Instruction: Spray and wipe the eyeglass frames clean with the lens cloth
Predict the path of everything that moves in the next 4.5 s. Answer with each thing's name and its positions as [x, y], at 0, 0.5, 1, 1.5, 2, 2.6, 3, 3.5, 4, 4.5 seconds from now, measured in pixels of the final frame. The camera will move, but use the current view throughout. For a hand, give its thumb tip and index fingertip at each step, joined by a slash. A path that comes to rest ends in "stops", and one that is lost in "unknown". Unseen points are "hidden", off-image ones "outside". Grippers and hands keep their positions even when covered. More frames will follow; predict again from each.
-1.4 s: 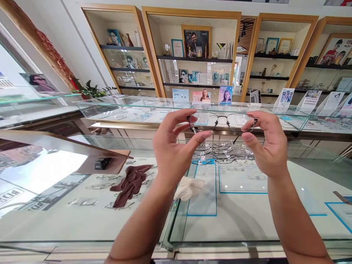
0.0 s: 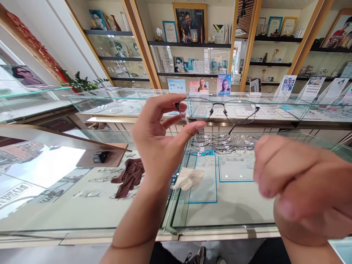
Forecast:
left hand: [208, 122]/[187, 99] [207, 120]/[187, 100] [211, 121]/[187, 100] [211, 124]/[187, 100] [212, 125]/[188, 98] [209, 119]/[191, 98] [208, 119]/[192, 95] [209, 120]/[190, 93] [208, 119]/[187, 92] [207, 119]/[169, 95]

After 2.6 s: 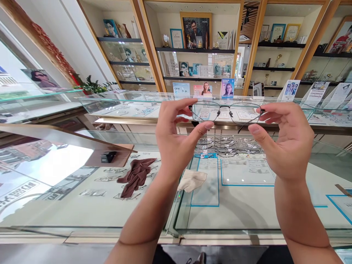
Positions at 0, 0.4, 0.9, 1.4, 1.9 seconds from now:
left hand: [214, 123]/[198, 102] [214, 122]/[199, 99] [214, 123]/[197, 97] [214, 122]/[194, 97] [212, 122]/[178, 100]
right hand: [250, 124]/[258, 109] [252, 128]/[262, 110] [245, 137]/[260, 113] [240, 138]/[255, 115] [245, 124]/[250, 106]

